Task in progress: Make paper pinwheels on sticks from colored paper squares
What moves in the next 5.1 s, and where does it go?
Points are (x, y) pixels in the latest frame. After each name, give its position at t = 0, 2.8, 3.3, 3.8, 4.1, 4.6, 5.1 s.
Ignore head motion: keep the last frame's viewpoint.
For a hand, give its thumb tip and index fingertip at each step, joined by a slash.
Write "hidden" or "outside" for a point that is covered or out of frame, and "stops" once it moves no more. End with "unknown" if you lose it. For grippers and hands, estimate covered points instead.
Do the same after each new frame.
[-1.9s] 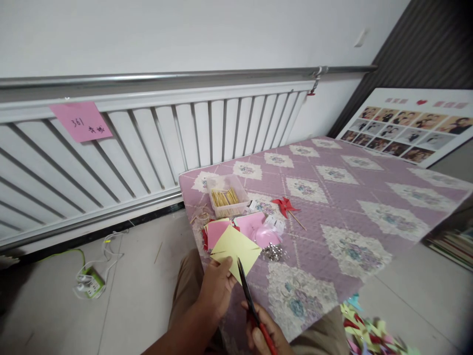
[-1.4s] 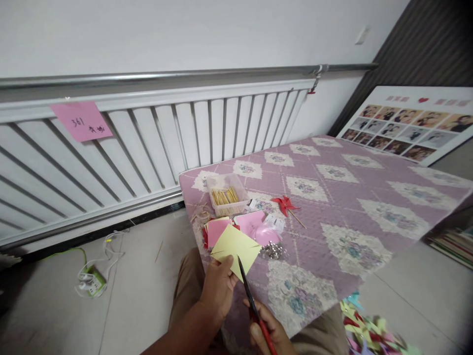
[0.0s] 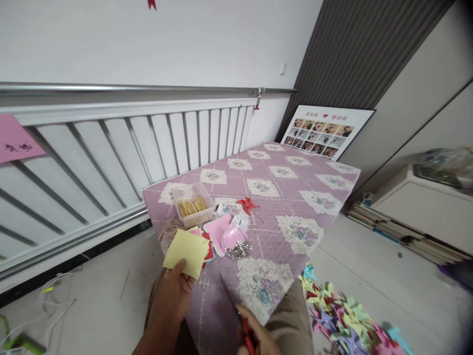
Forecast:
yellow paper square (pinwheel): (186, 253) hidden (211, 283) (215, 278) stops
red-handled scissors: (241, 320) (259, 269) (260, 274) stops
right hand: (236, 347)/(231, 308) (258, 282)/(258, 269) (247, 294)/(248, 279) (224, 298)/(221, 289) (224, 298)/(222, 293) (221, 297)/(221, 297) (221, 287)/(221, 295)

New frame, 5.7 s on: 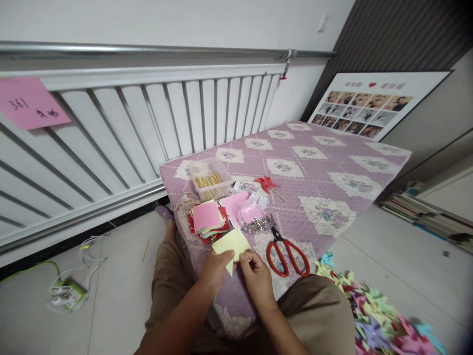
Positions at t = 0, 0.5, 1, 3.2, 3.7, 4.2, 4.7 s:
left hand: (238, 251)/(237, 243) (239, 252)/(237, 245) (227, 257)/(227, 256) (230, 254)/(231, 254) (226, 252)/(226, 242) (230, 258)/(231, 253) (231, 259)/(231, 262)
right hand: (240, 255)/(240, 262) (240, 254)/(241, 263) (255, 251)/(254, 249) (236, 256)/(234, 251) (237, 273)/(231, 260) (235, 271)/(233, 273) (235, 265)/(238, 274)

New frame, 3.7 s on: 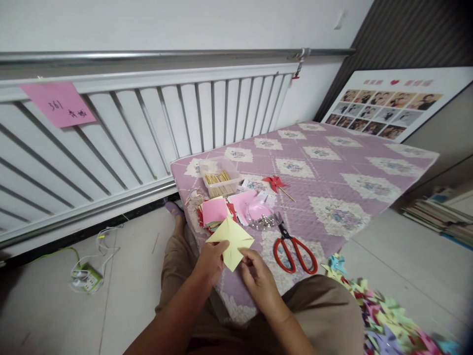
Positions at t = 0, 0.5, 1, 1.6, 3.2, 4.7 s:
yellow paper square (pinwheel): (231, 242) (235, 244) (235, 246) (236, 246) (240, 260) (235, 243)
left hand: (235, 243)/(234, 235) (238, 249)/(239, 244) (240, 249)/(239, 252) (239, 252)/(239, 257) (228, 263)/(226, 264) (233, 243)/(235, 242)
right hand: (244, 264)/(239, 252) (243, 261)/(241, 263) (243, 255)/(246, 264) (243, 255)/(246, 266) (234, 261)/(230, 253) (239, 249)/(236, 244)

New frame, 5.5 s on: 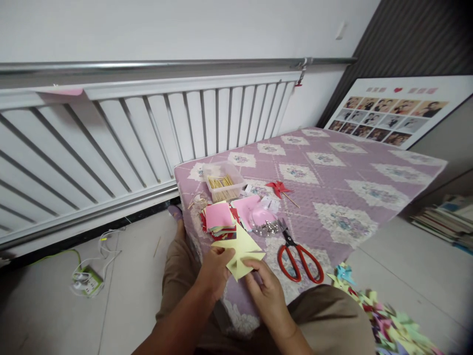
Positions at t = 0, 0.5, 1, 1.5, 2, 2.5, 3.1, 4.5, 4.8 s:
yellow paper square (pinwheel): (239, 250) (244, 253) (245, 254) (245, 254) (235, 250) (240, 266) (243, 266) (245, 261) (245, 261)
left hand: (239, 248)/(241, 247) (244, 255)/(243, 258) (246, 256)/(246, 261) (243, 257)/(241, 266) (230, 249)/(231, 251) (231, 260)/(234, 265) (234, 265)/(232, 268) (240, 264)/(238, 267) (240, 263)/(236, 268)
right hand: (247, 270)/(242, 264) (249, 264)/(248, 274) (251, 262)/(251, 274) (248, 263)/(249, 277) (270, 263)/(269, 254) (260, 275)/(247, 270) (254, 270)/(253, 272) (250, 261)/(254, 271) (248, 260)/(254, 268)

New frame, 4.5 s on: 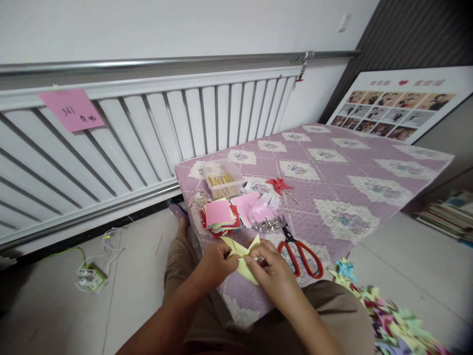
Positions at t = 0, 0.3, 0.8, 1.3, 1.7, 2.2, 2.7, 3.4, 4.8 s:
right hand: (248, 256)/(253, 266) (247, 255)/(252, 263) (247, 254)/(249, 236) (243, 256)/(253, 224) (244, 258)/(250, 227) (242, 254)/(246, 224) (239, 249)/(246, 225) (241, 255)/(244, 227) (273, 219)/(271, 222)

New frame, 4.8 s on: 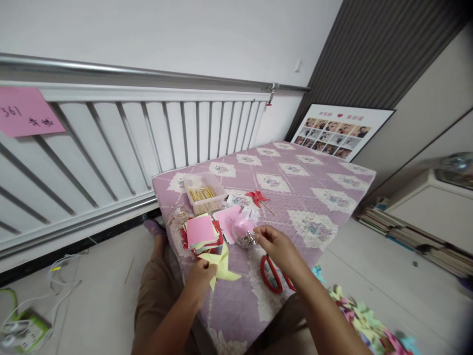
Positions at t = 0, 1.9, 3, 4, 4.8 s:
small metal pin: (254, 233) hidden hidden (215, 271) (216, 270)
right hand: (255, 235)/(253, 238) (239, 270)/(239, 276) (236, 270)/(232, 274) (219, 273)/(218, 278) (220, 271)/(218, 275)

